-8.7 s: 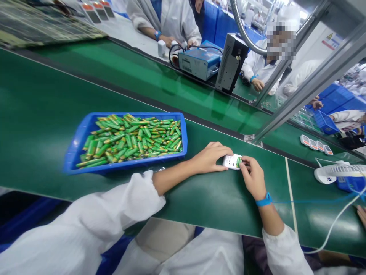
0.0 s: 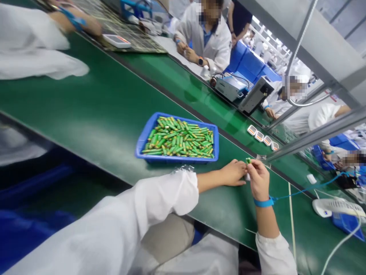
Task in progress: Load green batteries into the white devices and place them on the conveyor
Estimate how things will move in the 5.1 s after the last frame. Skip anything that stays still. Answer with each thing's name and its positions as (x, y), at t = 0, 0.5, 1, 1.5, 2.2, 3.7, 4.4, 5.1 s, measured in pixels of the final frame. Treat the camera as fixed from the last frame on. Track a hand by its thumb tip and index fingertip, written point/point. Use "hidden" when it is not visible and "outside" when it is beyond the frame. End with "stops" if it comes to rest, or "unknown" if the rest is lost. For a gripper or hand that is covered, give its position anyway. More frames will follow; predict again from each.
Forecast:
white device: hidden (251, 174) (251, 175) (251, 174) (249, 181) (279, 182) (306, 214) (306, 214)
white device: (312, 179) (312, 179) (312, 179) (312, 179) (312, 179) (312, 179) (312, 179) (289, 160)
green battery: (249, 160) (258, 175) (257, 180) (253, 183) (254, 183) hidden hidden hidden
right hand: (248, 164)/(247, 162) (259, 177)/(258, 176) (258, 184)/(256, 182) (253, 185)/(251, 183) (259, 182)/(256, 179) (278, 187)/(278, 181) (283, 184)/(288, 180) (283, 158)/(291, 159)

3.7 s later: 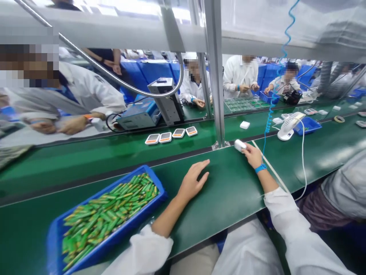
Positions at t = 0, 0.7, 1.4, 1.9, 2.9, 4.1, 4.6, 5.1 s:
white device: (240, 146) (275, 147) (275, 147) (275, 147) (275, 147) hidden hidden hidden
white device: (245, 125) (245, 125) (239, 119) (253, 117) (238, 125) outside (79, 238) (135, 200)
white device: (277, 121) (277, 121) (277, 121) hidden hidden (217, 189) stops
left hand: (207, 172)/(210, 162) (207, 174)/(210, 165) (201, 173)/(205, 166) (201, 173)/(206, 171) (204, 170)/(208, 170) (213, 175)/(215, 169) unknown
right hand: (243, 150)/(241, 146) (249, 143)/(250, 136) (240, 122)/(246, 116) (255, 119)/(264, 116) (240, 130)/(247, 119) (172, 193)/(165, 182) (126, 197)/(116, 199) (146, 183)/(140, 178)

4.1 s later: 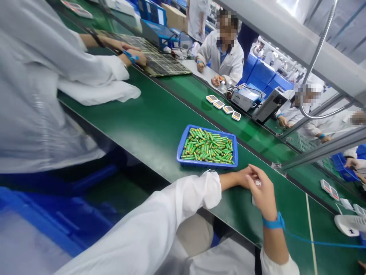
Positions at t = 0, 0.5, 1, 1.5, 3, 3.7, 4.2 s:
white device: (257, 183) (260, 183) (261, 182) stops
green battery: hidden hidden (242, 152) (267, 180) (264, 184) stops
right hand: (246, 177)/(247, 165) (214, 146)/(209, 142) (241, 155)/(238, 148) (270, 181)/(267, 179) (270, 187)/(267, 183) (272, 186)/(273, 182) (271, 185)/(271, 183)

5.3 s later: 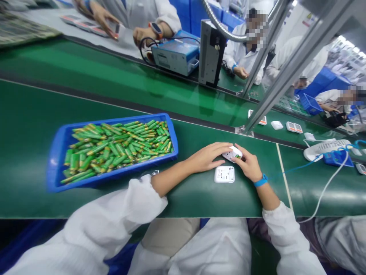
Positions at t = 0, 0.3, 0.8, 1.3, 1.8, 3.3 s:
white device: (232, 154) (271, 150) (297, 164) (297, 164) (297, 164) hidden
white device: (277, 125) (277, 125) (277, 125) (268, 135) (259, 146) (232, 156)
white device: (309, 137) (309, 137) (309, 137) (309, 137) (309, 137) (288, 132)
left hand: (225, 161)/(234, 152) (226, 165)/(233, 159) (225, 187)/(233, 173) (225, 185)/(232, 167) (226, 169)/(232, 161) (224, 174)/(231, 155)
right hand: (233, 158)/(234, 145) (270, 157)/(274, 148) (274, 147)/(280, 140) unknown

